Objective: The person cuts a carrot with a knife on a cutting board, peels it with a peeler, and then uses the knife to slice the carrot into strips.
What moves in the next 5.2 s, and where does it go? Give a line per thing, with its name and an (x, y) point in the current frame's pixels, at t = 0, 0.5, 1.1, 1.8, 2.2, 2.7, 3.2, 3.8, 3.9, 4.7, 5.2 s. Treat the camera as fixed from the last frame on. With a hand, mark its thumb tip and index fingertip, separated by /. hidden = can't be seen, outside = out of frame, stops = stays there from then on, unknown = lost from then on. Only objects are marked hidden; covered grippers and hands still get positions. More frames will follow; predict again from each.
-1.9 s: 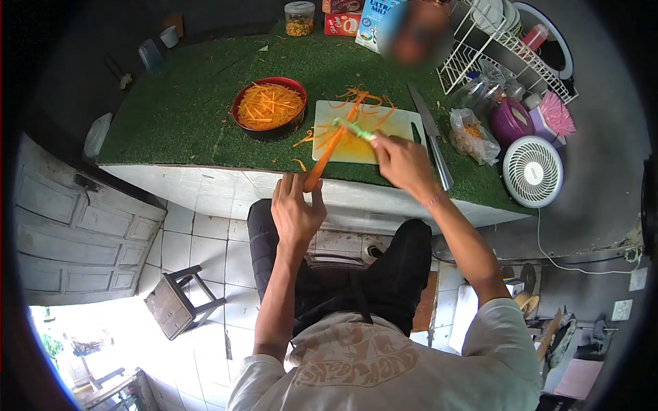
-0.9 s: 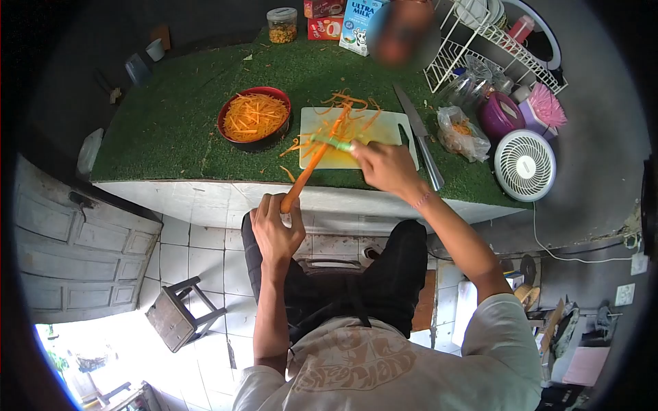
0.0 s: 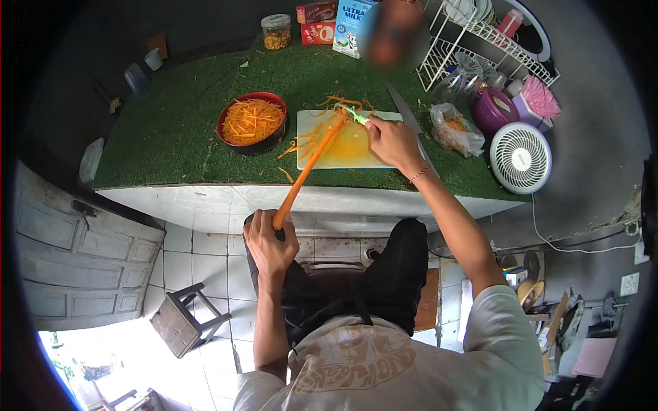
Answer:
long peeled carrot: (308, 167) (303, 173) (300, 175) (299, 174) (299, 174) (300, 173) (300, 179) (296, 181) (296, 181) (296, 176) (301, 171)
green vegetable peeler: (357, 116) (345, 129) (350, 130) (358, 120) (354, 129) (359, 128) (358, 132) (360, 143) (369, 134) (343, 123) (353, 108)
left hand: (284, 217)/(280, 218) (282, 223)/(277, 223) (272, 225)/(270, 230) (258, 218)/(264, 235) (256, 216)/(264, 236) (261, 221)/(262, 235) (269, 229)/(266, 235) (266, 228)/(264, 235) (266, 228)/(264, 236) (265, 223)/(265, 232) (258, 216)/(264, 234)
right hand: (370, 126)/(369, 125) (362, 137)/(362, 137) (364, 140)/(363, 134) (369, 131)/(370, 126) (367, 140)/(370, 139) (371, 140)/(372, 135) (373, 143)/(373, 140) (376, 153)/(376, 152) (382, 146)/(383, 146) (341, 135)/(354, 135) (354, 126)/(361, 120)

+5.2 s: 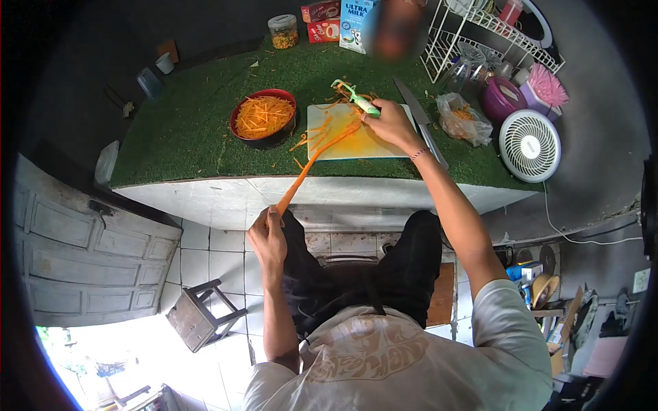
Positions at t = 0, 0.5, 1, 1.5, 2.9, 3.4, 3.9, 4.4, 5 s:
long peeled carrot: (311, 162) (323, 157) (348, 140) (350, 135) (377, 26) (351, 23) (337, 26) (339, 23) (349, 21)
green vegetable peeler: (360, 101) (374, 95) (357, 132) (368, 123) (442, 91) (385, 69) (379, 79) (389, 80) (426, 78)
left hand: (270, 205)/(277, 223) (273, 175)/(291, 204) (320, 161)/(305, 178) (322, 162)/(314, 156) outside outside outside outside outside
right hand: (362, 118)/(369, 112) (371, 113)/(382, 110) (364, 144)/(370, 138) (376, 133)/(376, 133) (432, 98)/(431, 102) (376, 86)/(376, 85) (373, 98)/(371, 98) (384, 95)/(378, 100) (410, 89)/(404, 91)

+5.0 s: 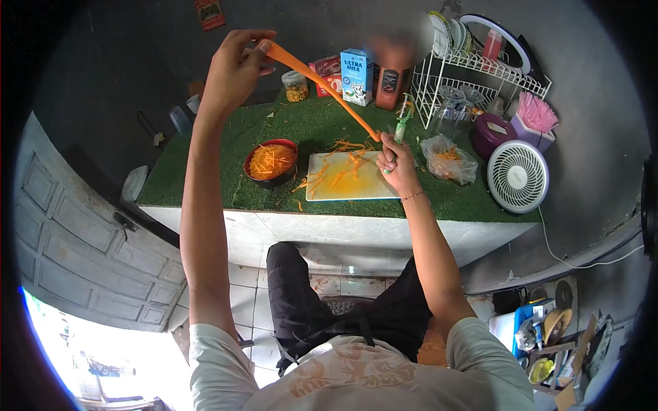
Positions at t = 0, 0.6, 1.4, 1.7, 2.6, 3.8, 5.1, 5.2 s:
long peeled carrot: (325, 85) (312, 90) (331, 170) (344, 181) (349, 183) (344, 188) stops
green vegetable peeler: (401, 125) (390, 130) (366, 129) (367, 166) (365, 176) (363, 186) (363, 182) (358, 188)
left hand: (267, 39)/(270, 32) (267, 40)/(272, 29) (348, 153)/(346, 140) (340, 182)/(338, 180) (340, 192)/(337, 190) (335, 195)/(334, 193) (330, 187)/(325, 197) (331, 186)/(328, 192)
right hand: (387, 136)/(382, 138) (380, 145)/(385, 144) (345, 140)/(349, 147) (364, 174)/(364, 187) (375, 196)/(374, 187) (381, 198)/(378, 190) (370, 200)/(371, 192) (368, 204)/(370, 196)

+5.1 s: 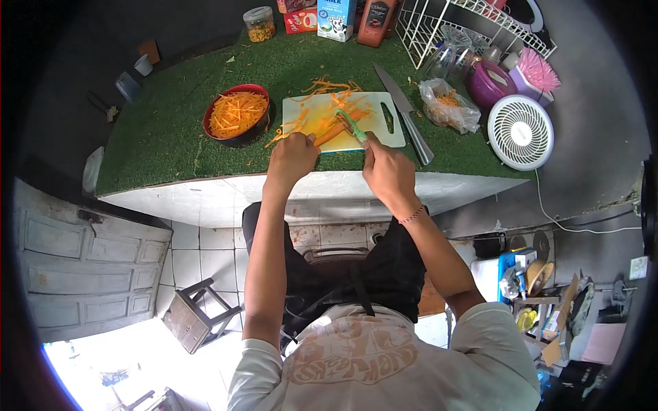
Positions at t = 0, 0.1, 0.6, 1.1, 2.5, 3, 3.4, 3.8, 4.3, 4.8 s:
long peeled carrot: (323, 139) (329, 137) (320, 141) (319, 141) (314, 146) (311, 148) (310, 150) stops
green vegetable peeler: (355, 129) (349, 137) (337, 143) (342, 137) (349, 124) (346, 128) (355, 120) (366, 118) (352, 126) (362, 118)
left hand: (313, 137)/(306, 149) (315, 136)/(310, 144) (310, 147)/(311, 148) (302, 150)/(305, 152) (302, 154)/(303, 161) (299, 159)/(299, 161) (300, 161)/(300, 163) (300, 168)/(298, 166) (303, 168)/(302, 169) (293, 172)/(292, 173)
right hand: (365, 151)/(365, 142) (363, 156)/(363, 146) (351, 163)/(350, 152) (357, 161)/(355, 146) (365, 141)/(365, 133) (364, 141)/(364, 137) (370, 132)/(369, 132) (377, 133)/(375, 121) (367, 138)/(369, 139) (374, 130)/(373, 127)

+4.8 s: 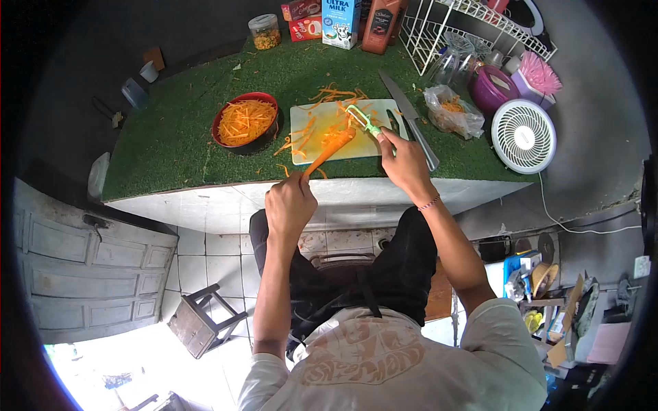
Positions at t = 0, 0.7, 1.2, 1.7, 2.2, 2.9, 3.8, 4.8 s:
long peeled carrot: (319, 161) (315, 160) (313, 152) (345, 143) (348, 141) (339, 141) (343, 139) (339, 126)
green vegetable peeler: (369, 125) (376, 131) (375, 136) (374, 135) (360, 123) (350, 117) (350, 109) (355, 102)
left hand: (302, 179)/(301, 180) (300, 175)/(296, 176) (298, 164)/(300, 146) (344, 146)/(342, 137) (347, 139)/(344, 134) (348, 143)/(336, 124) (348, 146)/(341, 128) (343, 135)/(338, 120)
right hand: (381, 138)/(380, 135) (385, 142)/(387, 141) (381, 142)/(383, 142) (380, 146)/(384, 144) (360, 139)/(364, 126) (354, 131)/(361, 128) (358, 126)/(361, 131) (356, 121)/(356, 118)

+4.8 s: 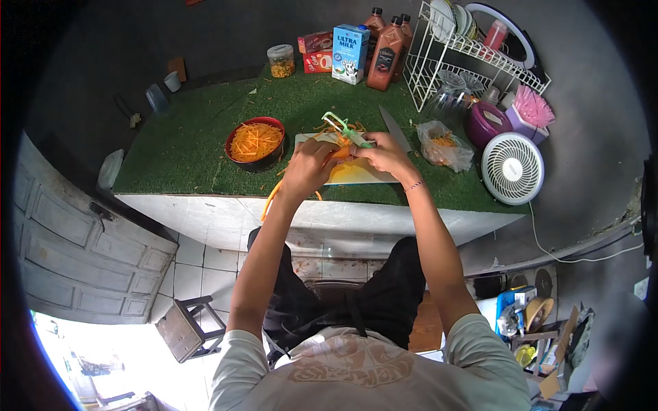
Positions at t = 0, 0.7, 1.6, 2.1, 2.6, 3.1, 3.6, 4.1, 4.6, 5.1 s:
long peeled carrot: (336, 154) (329, 151) (339, 144) (288, 180) (339, 155) (321, 153) (326, 157) (320, 166) (324, 166) (322, 170)
green vegetable peeler: (352, 134) (359, 130) (373, 145) (375, 149) (387, 147) (385, 152) (351, 153) (337, 167) (330, 173) (345, 163)
left hand: (339, 162)/(335, 149) (334, 155)/(332, 144) (340, 148)/(341, 134) (361, 140)/(361, 142) (349, 137)/(347, 132) (309, 160)/(308, 155) (316, 163)/(310, 162) (316, 174)/(312, 169) (317, 173)/(312, 175) (318, 177)/(311, 179)
right hand: (351, 150)/(352, 148) (360, 149)/(364, 143) (377, 152)/(375, 158) (379, 154)/(373, 160) (391, 153)/(384, 158) (388, 160)/(385, 164) (359, 163)/(362, 156) (345, 176)/(347, 170) (342, 183)/(342, 176) (355, 174)/(356, 167)

